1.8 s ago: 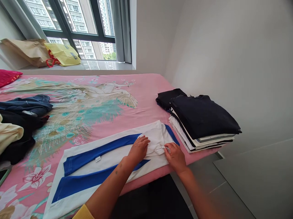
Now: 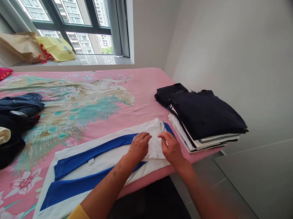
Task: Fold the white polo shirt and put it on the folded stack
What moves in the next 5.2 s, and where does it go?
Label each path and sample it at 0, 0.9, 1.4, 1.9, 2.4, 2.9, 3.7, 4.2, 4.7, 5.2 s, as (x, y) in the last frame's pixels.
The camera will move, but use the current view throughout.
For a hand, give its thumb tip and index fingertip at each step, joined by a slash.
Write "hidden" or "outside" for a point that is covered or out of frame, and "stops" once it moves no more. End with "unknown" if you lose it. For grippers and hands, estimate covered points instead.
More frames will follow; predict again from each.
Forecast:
white polo shirt with blue trim: (108, 164) (109, 163) (109, 161) (110, 161) (109, 161) (111, 164) (120, 162) (108, 168) (111, 166) (111, 166)
left hand: (145, 143)/(151, 138) (151, 131)/(150, 125) (152, 133)/(151, 125) (155, 132)/(152, 124) (156, 131)/(152, 123) (153, 153)/(150, 139) (69, 184)/(66, 170) (98, 193)/(105, 174) (88, 207)/(87, 183) (68, 202)/(64, 184)
right hand: (163, 139)/(157, 137) (158, 122)/(160, 126) (151, 121)/(152, 124) (160, 117)/(159, 114) (153, 123)/(154, 117) (156, 140)/(155, 131) (138, 152)/(136, 140) (127, 179)/(120, 165) (154, 194)/(147, 180) (145, 181)/(138, 174)

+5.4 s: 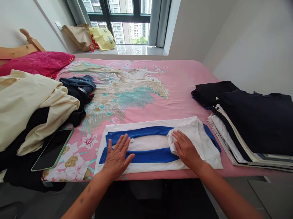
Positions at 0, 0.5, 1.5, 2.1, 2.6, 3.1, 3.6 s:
left hand: (131, 153)/(130, 138) (121, 142)/(116, 132) (132, 135)/(131, 124) (97, 139)/(99, 132) (95, 165)/(99, 147) (95, 160)/(99, 148) (101, 154)/(102, 143)
right hand: (177, 143)/(172, 134) (172, 136)/(171, 126) (168, 130)/(165, 122) (172, 133)/(170, 124) (144, 143)/(140, 134) (109, 147)/(108, 138) (113, 145)/(110, 137)

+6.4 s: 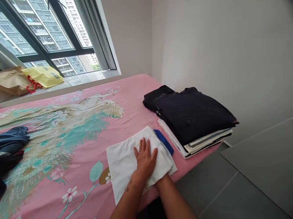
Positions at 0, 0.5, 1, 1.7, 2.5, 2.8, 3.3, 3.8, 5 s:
white polo shirt with blue trim: hidden (140, 161) (140, 162) (138, 163) (137, 167) (136, 170) (131, 176) (57, 129) (96, 199)

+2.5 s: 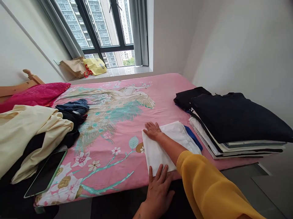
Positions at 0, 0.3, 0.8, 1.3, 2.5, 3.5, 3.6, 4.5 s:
white polo shirt with blue trim: (169, 145) (167, 147) (165, 149) (132, 98) (141, 153) (142, 155) (142, 152) (144, 153)
left hand: (171, 188)/(174, 173) (151, 169)/(144, 162) (151, 166)/(150, 162) (112, 105)/(110, 103) (138, 164)/(143, 154) (136, 157)/(138, 148) (136, 152)/(136, 143) (127, 136)/(125, 131)
right hand: (144, 129)/(145, 124) (154, 132)/(149, 126) (152, 134)/(149, 133) (153, 92)/(151, 90) (152, 156)/(146, 148) (148, 155)/(143, 147) (148, 151)/(145, 143) (152, 131)/(152, 125)

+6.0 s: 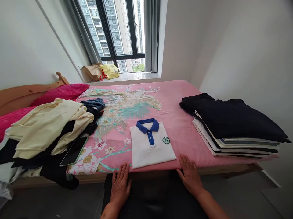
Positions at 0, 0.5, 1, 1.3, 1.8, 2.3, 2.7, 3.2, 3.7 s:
white polo shirt with blue trim: (152, 144) (152, 144) (151, 144) (151, 144) (153, 158) (163, 136) (226, 64) (231, 108) (234, 110)
left hand: (129, 178)/(130, 165) (133, 174)/(130, 169) (137, 163)/(135, 168) (138, 158)/(137, 162) (141, 176)/(142, 172) (148, 131)/(142, 131) (223, 66)/(216, 65) (237, 118)/(228, 119) (237, 119)/(228, 120)
right hand: (178, 169)/(178, 157) (182, 163)/(180, 161) (172, 155)/(174, 160) (170, 152)/(170, 155) (179, 165)/(177, 164) (204, 119)/(210, 121) outside (278, 116)/(274, 117) (282, 120)/(280, 120)

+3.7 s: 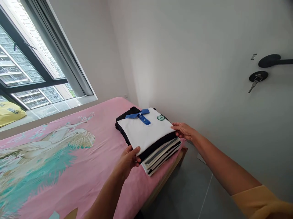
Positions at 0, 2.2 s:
right hand: (170, 127)/(171, 126) outside

